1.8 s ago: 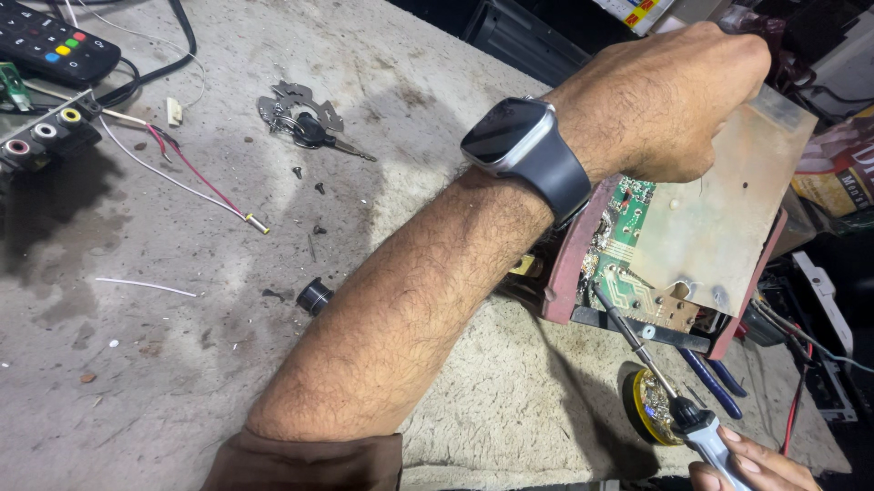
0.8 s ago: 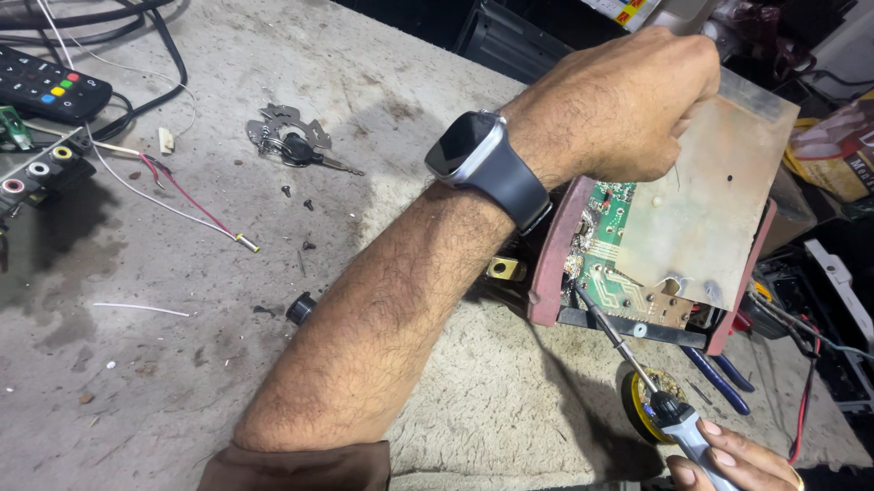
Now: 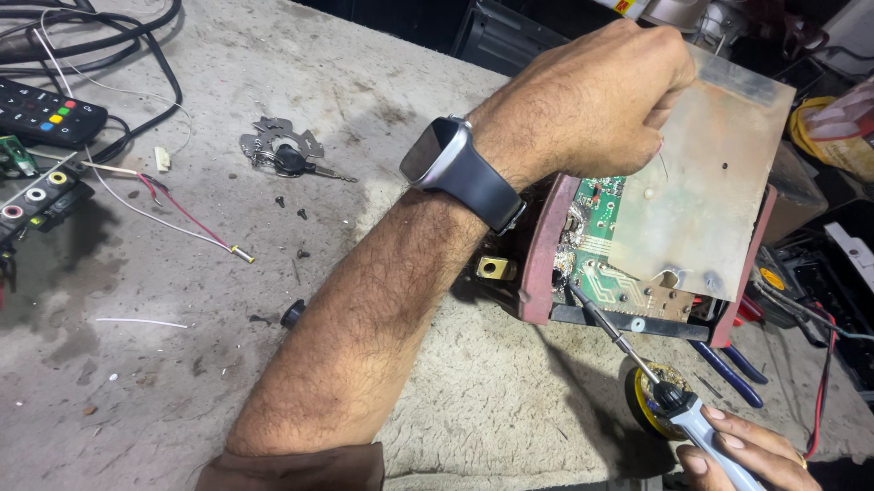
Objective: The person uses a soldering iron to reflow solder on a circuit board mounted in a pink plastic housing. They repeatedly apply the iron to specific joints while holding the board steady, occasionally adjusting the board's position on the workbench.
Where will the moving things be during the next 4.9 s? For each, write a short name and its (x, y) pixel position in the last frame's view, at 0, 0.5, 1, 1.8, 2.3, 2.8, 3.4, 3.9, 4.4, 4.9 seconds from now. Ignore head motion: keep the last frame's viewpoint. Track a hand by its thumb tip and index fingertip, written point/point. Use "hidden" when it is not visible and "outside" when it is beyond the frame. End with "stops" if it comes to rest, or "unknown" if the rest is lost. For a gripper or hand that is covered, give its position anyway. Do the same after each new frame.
soldering iron with blue-grey handle: (675, 401) (669, 401) (659, 401) (650, 394) (652, 389) (646, 397) (659, 392) (657, 397) (646, 392) (626, 396)
small green box: hidden hidden hidden hidden hidden hidden (603, 32) (587, 36) (589, 44) (588, 62)
short piece of solder wire: (664, 165) (661, 162) (661, 152) (664, 127) (667, 109) (670, 90) (666, 92) (654, 97) (645, 103) (640, 117)
left hand: (627, 115)/(633, 124) (625, 123)/(621, 124) (621, 113)/(621, 116) (630, 101)/(623, 89) (643, 82)/(621, 68) (637, 64)/(615, 52) (630, 57)/(617, 48) (616, 66)/(603, 59) (614, 64)/(599, 61) (607, 80)/(597, 79)
right hand: (695, 443)/(730, 433) (685, 441)/(725, 437) (675, 444)/(713, 436) (671, 443)/(704, 435) (677, 459)/(701, 441) (675, 481)/(685, 461) (672, 452)/(700, 456) (670, 456)/(712, 451) (659, 448)/(700, 435) (632, 456)/(658, 448)

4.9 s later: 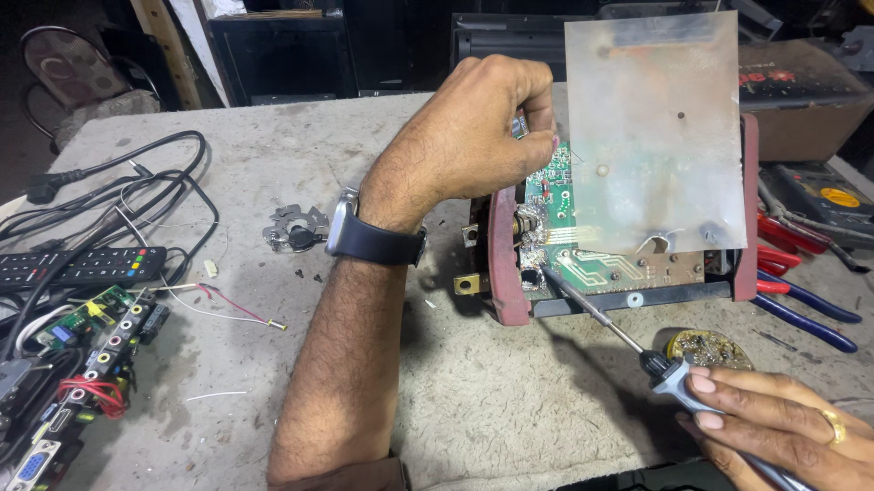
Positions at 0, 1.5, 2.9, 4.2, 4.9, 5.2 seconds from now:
soldering iron with blue-grey handle: (664, 371) (684, 317) (676, 327) (680, 336) (677, 344) (676, 344)
small green box: (519, 127) (497, 313) hidden hidden hidden outside
left hand: (538, 134)/(530, 136) (526, 301)/(520, 291) (522, 261)/(524, 285) unknown
right hand: (685, 424)/(702, 412) (711, 345)/(723, 326) (702, 361)/(717, 344) (715, 369)/(721, 350) (711, 385)/(719, 366) (711, 382)/(717, 363)

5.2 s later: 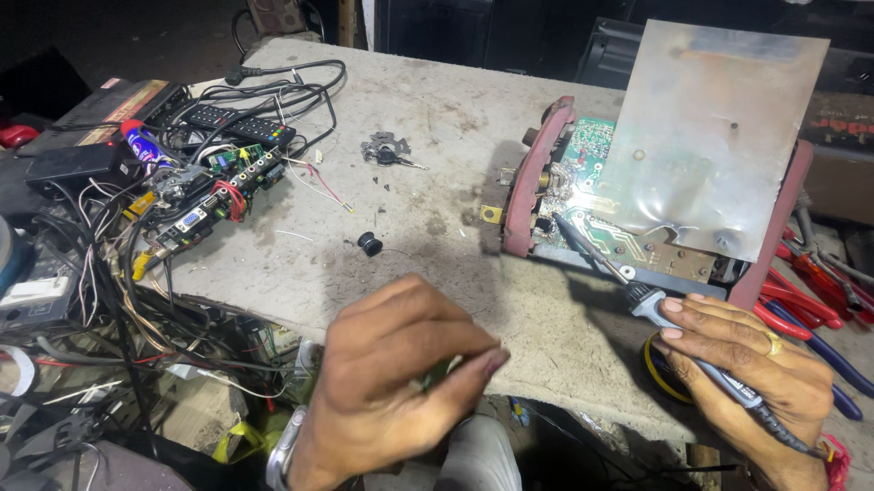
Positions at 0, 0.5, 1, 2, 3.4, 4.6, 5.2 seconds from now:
soldering iron with blue-grey handle: (646, 301) (656, 298) (654, 296) (660, 297) (661, 298) (670, 297) (668, 305)
small green box: (437, 374) hidden hidden hidden hidden (484, 107) (471, 150)
left hand: (496, 368)/(484, 350) (505, 247)/(497, 244) (518, 236)/(503, 240) (533, 237)/(516, 242) (543, 232)/(527, 243) (528, 92)/(523, 95) (482, 122)/(484, 127)
right hand: (665, 343)/(674, 324) (671, 337)/(689, 315) (671, 336)/(689, 312) (675, 334)/(693, 313) (678, 335)/(696, 311) (688, 333)/(707, 315) (694, 355)/(698, 326)

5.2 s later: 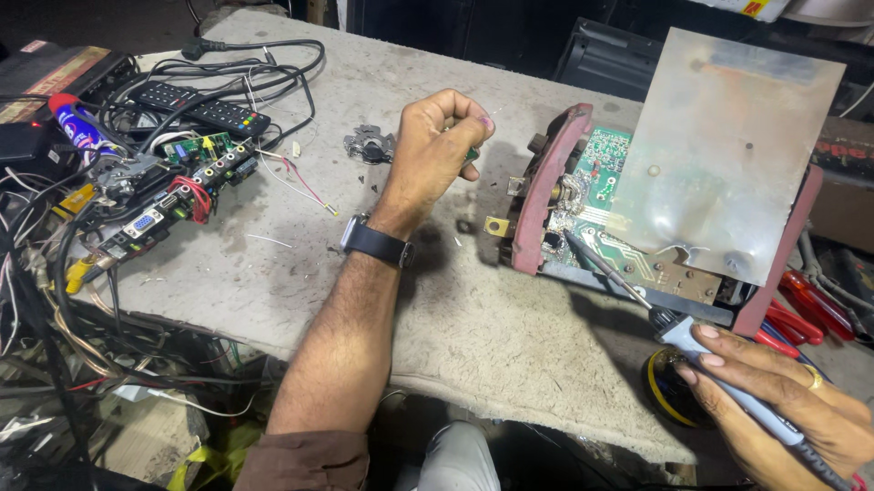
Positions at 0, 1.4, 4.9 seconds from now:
soldering iron with blue-grey handle: (673, 329) (702, 298) (686, 325)
pink housing with circuit board: (662, 213) (653, 229) (640, 244)
left hand: (484, 123)/(485, 129) (537, 272)/(478, 218) outside
right hand: (699, 381)/(704, 352) (734, 335)/(748, 307) (717, 380)/(736, 364)

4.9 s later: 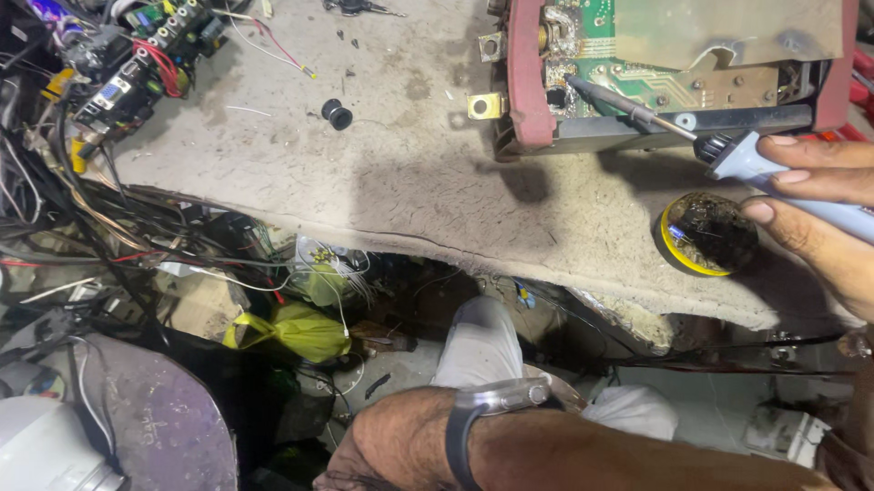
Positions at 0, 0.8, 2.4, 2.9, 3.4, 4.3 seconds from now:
soldering iron with blue-grey handle: (728, 154) (753, 164) (732, 170) (725, 165) (735, 165) (739, 156)
left hand: outside (398, 115)/(360, 24) unknown
right hand: (756, 213)/(783, 190) (764, 230)/(781, 215) (756, 225)/(770, 202) (752, 236)/(761, 201) (767, 235)/(786, 194) (773, 210)/(783, 179)

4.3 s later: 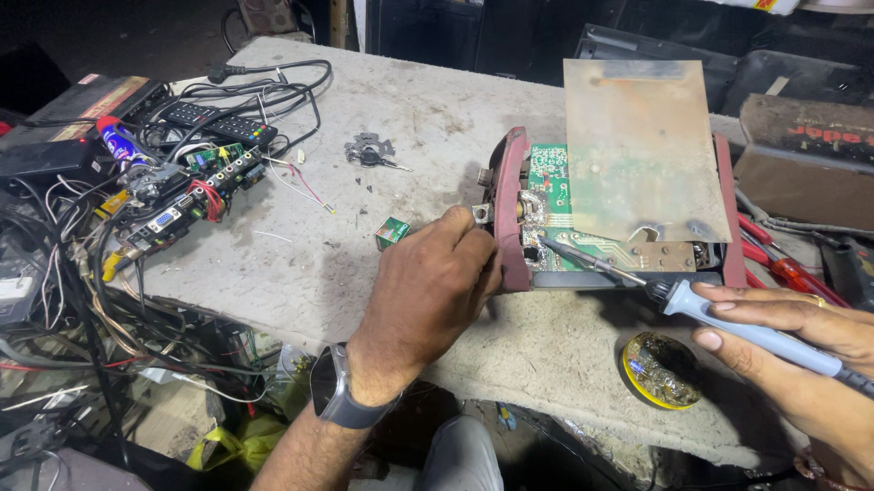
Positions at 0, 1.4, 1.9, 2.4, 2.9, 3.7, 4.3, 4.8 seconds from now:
soldering iron with blue-grey handle: (673, 296) (673, 294) (674, 295) (673, 296) (673, 302) (699, 291) (669, 298) (668, 299)
left hand: (500, 260)/(480, 260) (527, 274)/(504, 284) (534, 285)/(516, 292) (537, 293)/(519, 297) (539, 289)/(519, 291) (504, 261)/(490, 255) (509, 266)/(499, 260) (525, 245)/(508, 257)

